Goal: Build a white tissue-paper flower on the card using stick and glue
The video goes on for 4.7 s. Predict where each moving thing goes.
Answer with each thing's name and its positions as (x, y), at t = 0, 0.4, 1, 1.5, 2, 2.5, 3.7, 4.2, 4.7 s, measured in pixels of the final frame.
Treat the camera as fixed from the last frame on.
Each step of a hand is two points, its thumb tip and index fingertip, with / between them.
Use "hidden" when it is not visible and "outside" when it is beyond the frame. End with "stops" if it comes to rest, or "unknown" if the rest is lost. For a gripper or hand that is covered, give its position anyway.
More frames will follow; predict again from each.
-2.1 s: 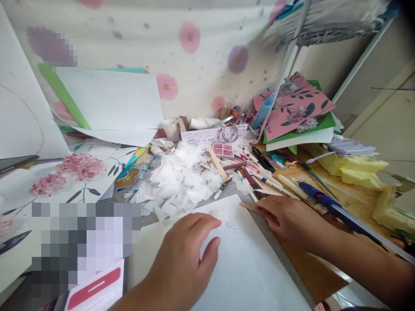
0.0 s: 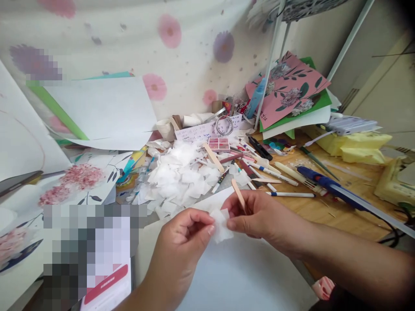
wooden craft stick: (239, 196) (247, 209) (248, 229) (256, 223) (254, 182) (254, 184) (239, 189) (259, 182) (263, 188)
white tissue piece: (221, 225) (230, 247) (225, 249) (217, 250) (210, 251) (202, 252) (202, 252) (202, 252) (219, 225)
white tissue piece: hidden hidden hidden hidden (234, 194) (232, 195) (222, 207) (218, 211) (218, 211)
left hand: (213, 226)/(211, 225) (222, 234)/(221, 227) (217, 239)/(222, 244) (222, 235)/(230, 208) (231, 199)/(237, 203) (226, 206)/(231, 211) (224, 210)/(223, 209) (204, 207)/(209, 211) (205, 225)/(208, 236)
right hand: (224, 228)/(225, 217) (233, 231)/(240, 233) (240, 256)/(245, 256) (257, 230)/(266, 239) (252, 192)/(256, 199) (248, 177)/(246, 188) (234, 185)/(233, 196) (253, 177)/(252, 187) (256, 184)/(255, 194)

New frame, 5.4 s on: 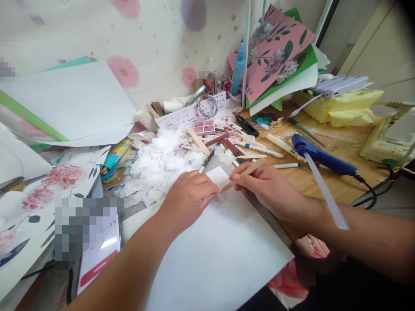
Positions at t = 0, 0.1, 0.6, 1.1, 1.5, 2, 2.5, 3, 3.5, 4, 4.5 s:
wooden craft stick: (243, 175) (242, 175) (238, 177) (234, 174) (233, 176) (235, 176) (237, 169) hidden hidden hidden hidden
blue hot glue gun: (315, 155) (315, 155) (315, 155) (315, 155) (315, 155) (315, 155) (315, 155) (315, 155) (307, 150) (323, 130) (321, 132)
left hand: (212, 191)/(215, 198) (212, 190)/(215, 198) (210, 189)/(214, 196) (212, 189)/(216, 194) (211, 190)/(216, 195) (208, 188)/(215, 191) (206, 184)/(210, 185) (170, 175)/(178, 176) (174, 175)/(182, 177) (176, 175)/(182, 177) (178, 176)/(184, 178)
right hand: (233, 176)/(238, 189) (232, 175)/(236, 190) (229, 178)/(233, 194) (224, 177)/(225, 183) (225, 177)/(226, 181) (227, 176)/(232, 186) (229, 166)/(230, 171) (218, 221)/(228, 239) (317, 166)/(315, 152) (326, 145)/(325, 145) unknown

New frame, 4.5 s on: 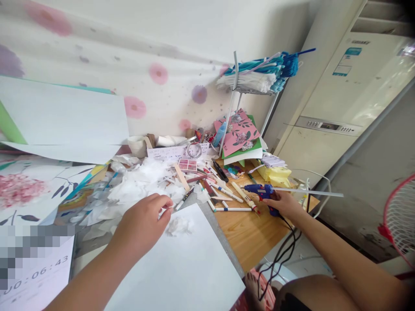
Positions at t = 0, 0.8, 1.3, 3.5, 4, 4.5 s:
blue hot glue gun: (266, 189) (265, 190) (262, 192) (264, 189) (264, 190) (258, 206)

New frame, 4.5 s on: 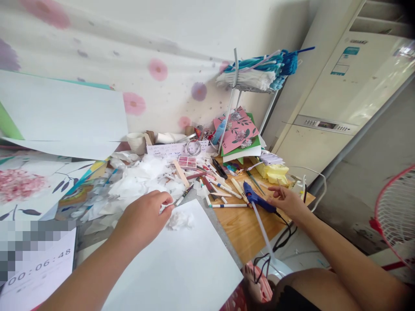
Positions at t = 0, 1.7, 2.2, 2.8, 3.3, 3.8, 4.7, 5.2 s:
wooden craft stick: hidden (255, 186) (168, 207) (208, 199) (236, 228) (218, 246) (219, 230) (224, 197)
white tissue piece: hidden hidden hidden (186, 211) (191, 230) (192, 237) (199, 232) hidden
left hand: (168, 204)/(169, 208) (165, 206)/(170, 211) (206, 250)/(202, 257) (186, 211)/(184, 214) (184, 239)/(185, 241) (186, 232)/(188, 236) (186, 240)/(195, 243) (218, 289)/(213, 280)
right hand: (266, 199)/(267, 190) (247, 168)/(230, 179) (166, 215)/(162, 210) (190, 210)/(197, 205) (218, 217)/(209, 222) (208, 244)/(205, 245) (203, 233)/(205, 233) (205, 189)/(205, 204)

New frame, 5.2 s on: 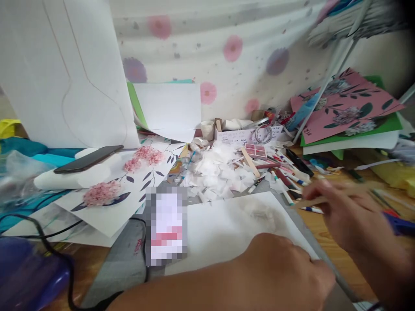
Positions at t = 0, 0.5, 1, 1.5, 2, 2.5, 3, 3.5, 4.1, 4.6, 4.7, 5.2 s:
wooden craft stick: (337, 195) (305, 187) (282, 181) (348, 225) (301, 254) (291, 256) (296, 252) (338, 202) (308, 183) (286, 170) (283, 167) (317, 189)
white tissue piece: hidden hidden (262, 189) (268, 217) (270, 219) (272, 220) (272, 222) hidden hidden hidden hidden hidden
white tissue piece: hidden hidden hidden hidden hidden hidden hidden hidden hidden (259, 181) (268, 186) (263, 209)
left hand: (319, 299)/(311, 285) (357, 310)/(323, 290) (259, 197)/(259, 189) (257, 220)/(265, 224) (260, 216)/(261, 223) (260, 218)/(265, 225) (259, 227)/(268, 236) (258, 222)/(257, 235) (300, 278)/(290, 276) (249, 183)/(250, 169) (256, 186)/(257, 170) (265, 206)/(261, 207)
right hand: (301, 179)/(296, 196) (236, 191)/(225, 187) (267, 197)/(271, 198) (335, 207)/(306, 213) (291, 245)/(285, 246) (285, 243)/(276, 242) (287, 241)/(277, 239) (326, 194)/(318, 201) (235, 181)/(237, 177) (266, 183)/(267, 184) (278, 190)/(278, 190) (302, 174)/(292, 195)

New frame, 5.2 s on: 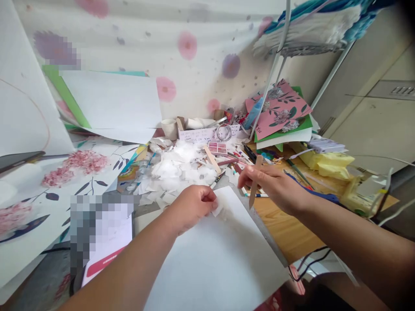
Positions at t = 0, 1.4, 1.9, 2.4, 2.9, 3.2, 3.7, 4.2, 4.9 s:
wooden craft stick: (255, 181) (247, 210) (250, 209) (250, 210) (245, 202) (241, 206) (247, 202) (249, 186) hidden
white tissue piece: (217, 207) (224, 208) (226, 212) (223, 211) (223, 208) (220, 205) (224, 209) hidden hidden
left hand: (219, 204)/(216, 206) (216, 212)/(220, 214) (211, 219)/(223, 222) (210, 209)/(221, 210) (209, 210)/(213, 216) (210, 206)/(215, 211) (213, 209)/(215, 217) (212, 214)/(212, 216) (211, 217)/(212, 216)
right hand: (243, 170)/(239, 189) (237, 211)/(232, 214) (242, 210)/(236, 212) (241, 212)/(235, 215) (237, 204)/(232, 207) (231, 209)/(225, 213) (239, 206)/(235, 208) (242, 183)/(241, 195) (193, 174)/(198, 175)

